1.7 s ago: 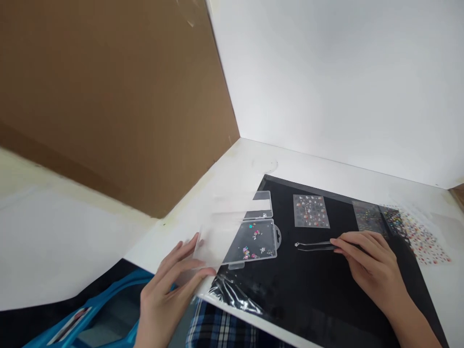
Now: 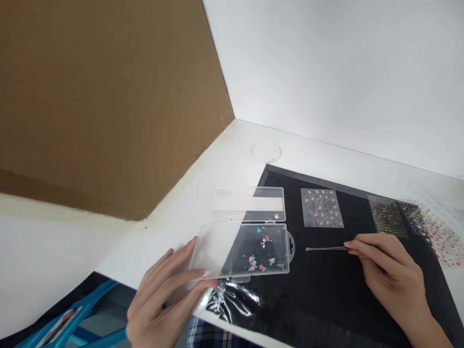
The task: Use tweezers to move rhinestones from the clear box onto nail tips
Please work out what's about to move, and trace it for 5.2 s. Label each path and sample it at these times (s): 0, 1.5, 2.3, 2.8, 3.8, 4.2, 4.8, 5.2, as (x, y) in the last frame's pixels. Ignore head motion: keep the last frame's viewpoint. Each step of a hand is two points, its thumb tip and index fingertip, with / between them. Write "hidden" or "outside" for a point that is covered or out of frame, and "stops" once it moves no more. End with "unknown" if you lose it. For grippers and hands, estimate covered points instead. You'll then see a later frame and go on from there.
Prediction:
clear plastic hinged box: (245, 237) (290, 273) (288, 269) (287, 268) (287, 269) (287, 268) (288, 267) (290, 265)
metal tweezers: (332, 248) (320, 261) (321, 259) (320, 259) (316, 261) (317, 261) (322, 262) (349, 268)
left hand: (208, 272)/(203, 274) (256, 302)/(245, 295) (256, 302)/(244, 295) (257, 303)/(244, 296) (257, 303)/(245, 296) (257, 303)/(244, 295) (254, 299)/(243, 294) (250, 292)/(242, 293)
right hand: (358, 242)/(345, 247) (348, 256)/(334, 260) (351, 257)/(333, 259) (347, 256)/(329, 259) (344, 256)/(328, 262) (344, 254)/(328, 259) (353, 256)/(337, 258) (378, 258)/(359, 262)

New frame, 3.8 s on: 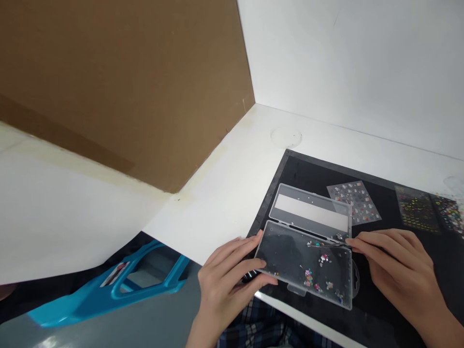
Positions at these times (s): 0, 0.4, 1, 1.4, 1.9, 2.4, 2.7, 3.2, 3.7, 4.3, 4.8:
metal tweezers: (335, 244) (336, 244) (341, 245) (370, 255) (374, 255) (371, 259) (373, 260) (370, 260) (377, 257) (376, 257) (373, 262)
left hand: (277, 273)/(265, 266) (277, 273)/(264, 266) (274, 269)/(264, 265) (270, 263)/(263, 264) (268, 264)/(262, 264) (268, 264)/(263, 263) (267, 263)/(261, 264) (269, 262)/(263, 263) (272, 265)/(265, 264) stops
right hand: (366, 242)/(349, 245) (366, 240)/(349, 243) (375, 244)/(358, 243) (404, 249)/(381, 250) (409, 251)/(384, 249) (420, 261)/(382, 256) (420, 263)/(384, 257) (411, 262)/(381, 257) (423, 260)/(393, 254) (419, 260)/(389, 254) (417, 263)/(385, 259)

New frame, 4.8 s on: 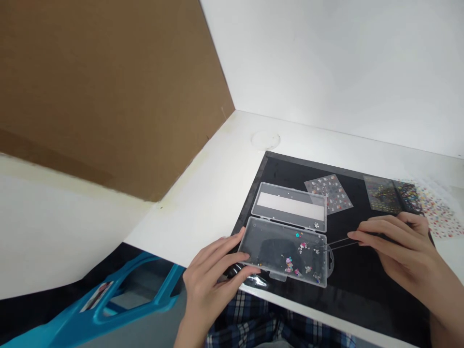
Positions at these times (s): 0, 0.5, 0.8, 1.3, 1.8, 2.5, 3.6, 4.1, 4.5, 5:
metal tweezers: (342, 243) (341, 247) (334, 250) (339, 243) (338, 244) (334, 240) (333, 242) (334, 243) (351, 240) (352, 237)
right hand: (377, 238)/(351, 238) (378, 242)/(349, 243) (373, 243)/(343, 245) (373, 241)/(345, 238) (374, 236)/(348, 237) (366, 236)/(342, 234) (365, 233)/(344, 238) (365, 235)/(345, 239) (382, 233)/(363, 236) (385, 232)/(365, 233)

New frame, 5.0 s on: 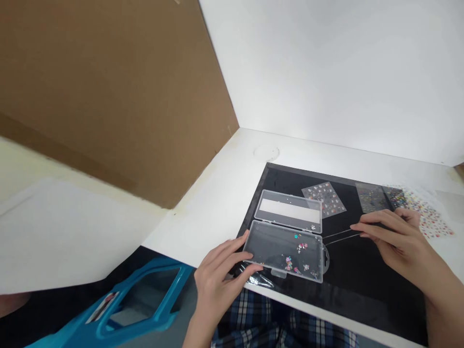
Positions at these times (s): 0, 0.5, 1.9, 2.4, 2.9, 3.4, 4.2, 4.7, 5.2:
clear plastic hinged box: (286, 235) (286, 235) (329, 260) stops
metal tweezers: (343, 235) (341, 229) (342, 207) (296, 196) (289, 194) (292, 193) (290, 195) (292, 193) (316, 205)
left hand: (260, 259)/(250, 259) (260, 259)/(252, 259) (281, 238)/(287, 219) (279, 172)/(284, 170) stops
right hand: (370, 229)/(353, 230) (369, 225)/(352, 224) (365, 211)/(352, 207) (319, 183)/(303, 192) (314, 182)/(297, 188) (320, 182)/(300, 188) (316, 184)/(298, 190) (321, 182)/(300, 189) (338, 187)/(325, 202)

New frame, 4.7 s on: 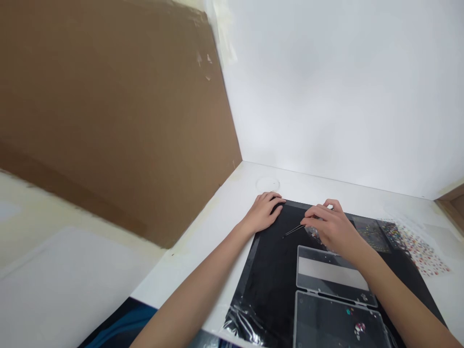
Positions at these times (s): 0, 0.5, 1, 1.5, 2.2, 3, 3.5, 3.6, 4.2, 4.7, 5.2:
metal tweezers: (296, 229) (319, 242) (327, 255) (330, 258) (333, 261) (341, 256) (341, 249) (340, 249) (341, 250) (344, 250) (329, 243)
right hand: (321, 218)/(303, 225) (338, 224)/(327, 239) (343, 236)/(332, 252) (350, 240)/(349, 252) (345, 243)/(350, 253) (328, 245)/(358, 257) (330, 244)/(349, 250) (331, 244)/(349, 250) (330, 245)/(352, 251) (334, 243)/(358, 250) (343, 244)/(353, 246)

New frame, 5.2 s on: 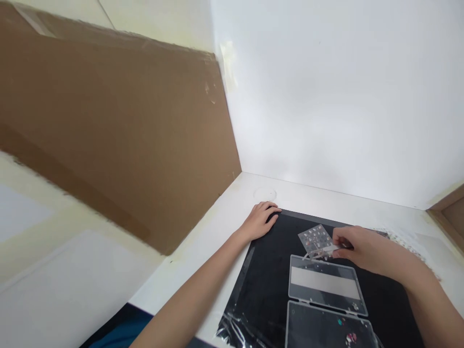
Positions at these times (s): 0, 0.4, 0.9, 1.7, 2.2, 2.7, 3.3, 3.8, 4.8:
metal tweezers: (320, 251) (313, 250) (308, 253) (309, 254) (311, 252) (310, 257) (307, 255) (311, 258) (293, 248)
right hand: (334, 251)/(343, 253) (325, 249)/(329, 253) (321, 250)/(322, 253) (324, 252)/(320, 252) (326, 251)/(321, 252) (327, 256)/(322, 260) (327, 252)/(321, 263) (326, 254)/(320, 263) (317, 236)/(305, 247)

